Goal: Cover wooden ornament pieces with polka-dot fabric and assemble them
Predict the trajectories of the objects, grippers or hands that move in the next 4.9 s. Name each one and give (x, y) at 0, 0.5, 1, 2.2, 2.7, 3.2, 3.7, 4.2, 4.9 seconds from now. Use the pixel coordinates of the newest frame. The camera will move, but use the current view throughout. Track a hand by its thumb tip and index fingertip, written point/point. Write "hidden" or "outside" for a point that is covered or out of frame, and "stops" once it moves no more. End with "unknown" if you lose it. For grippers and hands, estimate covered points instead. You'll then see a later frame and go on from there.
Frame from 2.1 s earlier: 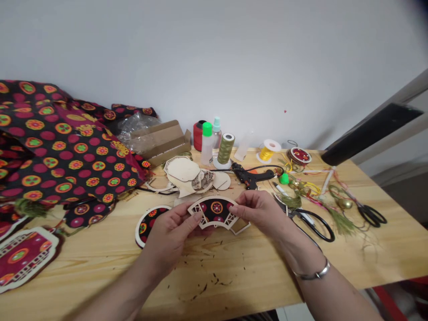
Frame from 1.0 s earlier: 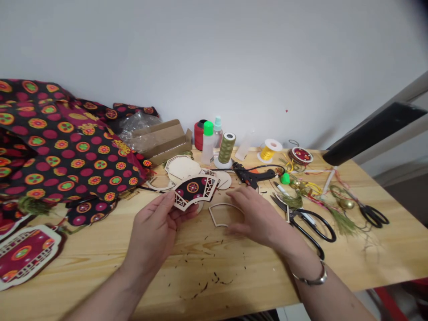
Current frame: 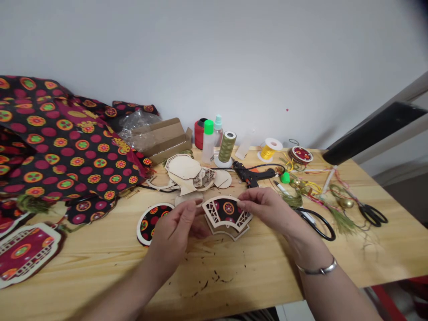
fan-shaped wooden lattice ornament with polka-dot fabric: (227, 212) (217, 197) (227, 213) (226, 218) (224, 215) stops
bunch of bare wooden discs and cutout frames: (195, 175) (195, 175) (195, 175) (195, 175) (195, 175) (195, 175) (195, 175) (195, 175) (188, 168)
flat plain wooden backing piece: hidden hidden (191, 202) (191, 202) (191, 202) (195, 199) (194, 193) (172, 157) hidden
left hand: (198, 202)/(204, 201) (193, 211)/(196, 192) (186, 204)/(194, 192) (217, 227)/(213, 208) (205, 214)/(203, 200) (194, 208)/(189, 212) (186, 205)/(192, 204) (167, 166)/(168, 163) (173, 179)/(173, 180)
right hand: (235, 205)/(235, 210) (244, 201)/(236, 198) (237, 207)/(238, 212) (229, 232)/(235, 207) (235, 227)/(233, 215) (224, 239)/(235, 209) (225, 234)/(234, 207) (223, 217)/(233, 202) (213, 189)/(208, 182)

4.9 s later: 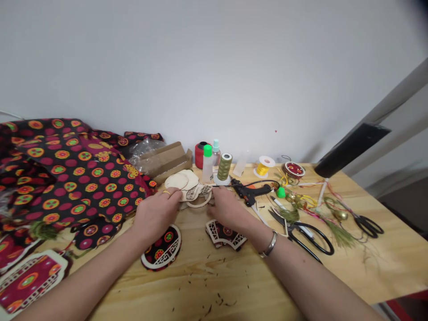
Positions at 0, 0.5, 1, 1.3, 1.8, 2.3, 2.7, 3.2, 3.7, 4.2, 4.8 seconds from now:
fan-shaped wooden lattice ornament with polka-dot fabric: (225, 234) (225, 234) (225, 234) (225, 234) (225, 233) (224, 234) (224, 234) (229, 221) (233, 214) stops
round wooden lattice ornament with polka-dot fabric: (161, 246) (161, 246) (161, 246) (161, 246) (162, 247) (166, 249) (166, 249) (179, 265) (212, 266) stops
left hand: (177, 200)/(177, 201) (179, 206)/(181, 197) (178, 201)/(177, 191) (176, 198)/(178, 189) (165, 255)/(154, 222) (172, 257)/(161, 220) (171, 260)/(165, 227) (182, 274)/(180, 237) (213, 294)/(209, 237) (195, 284)/(197, 255) (195, 285)/(196, 252)
right hand: (214, 208)/(210, 201) (213, 204)/(213, 198) (214, 203)/(206, 198) (206, 201)/(195, 189) (225, 243)/(225, 212) (222, 243)/(220, 212) (226, 245)/(218, 212) (228, 230)/(225, 205) (229, 229)/(230, 199) (218, 291)/(216, 240) (219, 286)/(214, 240)

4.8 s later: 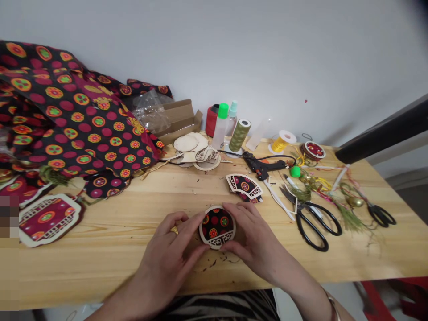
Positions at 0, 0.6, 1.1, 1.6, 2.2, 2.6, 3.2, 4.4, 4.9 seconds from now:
fan-shaped wooden lattice ornament with polka-dot fabric: (244, 186) (244, 186) (244, 186) (239, 177) (235, 168) stops
left hand: (199, 241)/(202, 214) (202, 239)/(203, 215) (200, 239)/(203, 213) (202, 241)/(199, 210) (201, 239)/(199, 209) (198, 237)/(199, 210) (191, 231)/(196, 209) (196, 235)/(203, 224) (208, 239)/(205, 205)
right hand: (224, 245)/(222, 206) (223, 245)/(221, 208) (241, 228)/(241, 199) (257, 200)/(248, 202) (254, 199)/(242, 193) (226, 240)/(219, 207) (233, 235)/(225, 209) (231, 240)/(226, 212) (225, 246)/(221, 209)

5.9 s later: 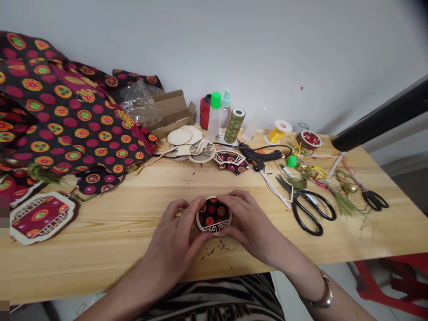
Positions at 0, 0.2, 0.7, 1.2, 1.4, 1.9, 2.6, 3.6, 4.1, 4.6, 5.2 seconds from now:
round wooden lattice ornament with polka-dot fabric: (213, 216) (214, 216) (214, 216) (213, 216) (213, 217) (213, 216) (211, 216) (210, 179) (212, 182) (211, 174) (211, 175)
left hand: (206, 228)/(204, 196) (207, 228)/(203, 196) (206, 229)/(204, 197) (205, 227)/(206, 199) (206, 227)/(206, 199) (207, 228)/(205, 200) (206, 227)/(202, 198) (208, 169)/(214, 168) (209, 174)/(219, 170) (203, 177)/(216, 170) (204, 175)/(214, 169)
right hand: (222, 230)/(214, 200) (222, 229)/(214, 201) (224, 211)/(223, 199) (221, 200)/(222, 202) (223, 199)/(223, 202) (221, 198)/(224, 203) (218, 201)/(224, 204) (221, 164)/(219, 166) (221, 169)/(220, 174) (223, 170)/(219, 171) (223, 169)/(219, 170)

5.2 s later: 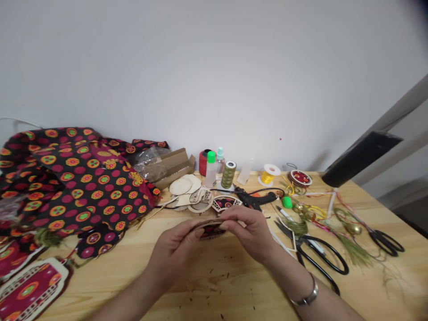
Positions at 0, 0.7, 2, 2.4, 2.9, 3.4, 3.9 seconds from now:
round wooden lattice ornament with polka-dot fabric: (210, 230) (207, 244) (210, 238) (211, 238) (211, 253) (215, 241) (215, 243)
left hand: (203, 231)/(213, 222) (198, 221)/(219, 229) (202, 242)/(215, 217) (203, 232)/(216, 224) (203, 240)/(223, 237) (206, 228)/(213, 222) (210, 232)/(214, 228)
right hand: (221, 223)/(217, 224) (213, 231)/(215, 219) (200, 265)/(210, 212) (198, 266)/(210, 214) (219, 227)/(214, 226) (223, 222)/(223, 227) (221, 224)/(221, 230)

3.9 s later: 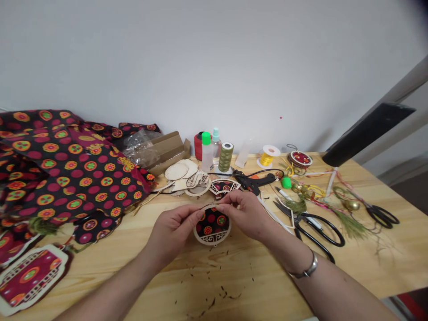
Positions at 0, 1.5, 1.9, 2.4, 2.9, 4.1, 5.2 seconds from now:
round wooden lattice ornament with polka-dot fabric: (212, 225) (207, 208) (205, 215) (205, 213) (202, 212) (203, 212) (209, 220)
left hand: (206, 214)/(210, 210) (206, 212)/(209, 211) (199, 206)/(206, 205) (208, 223)/(208, 203) (207, 218)/(206, 202) (209, 216)/(206, 201) (211, 229)/(215, 208)
right hand: (218, 206)/(218, 212) (214, 215)/(227, 222) (213, 222)/(227, 225) (214, 220)/(227, 223) (230, 197)/(236, 202) (290, 157)/(302, 148) (214, 209)/(212, 199)

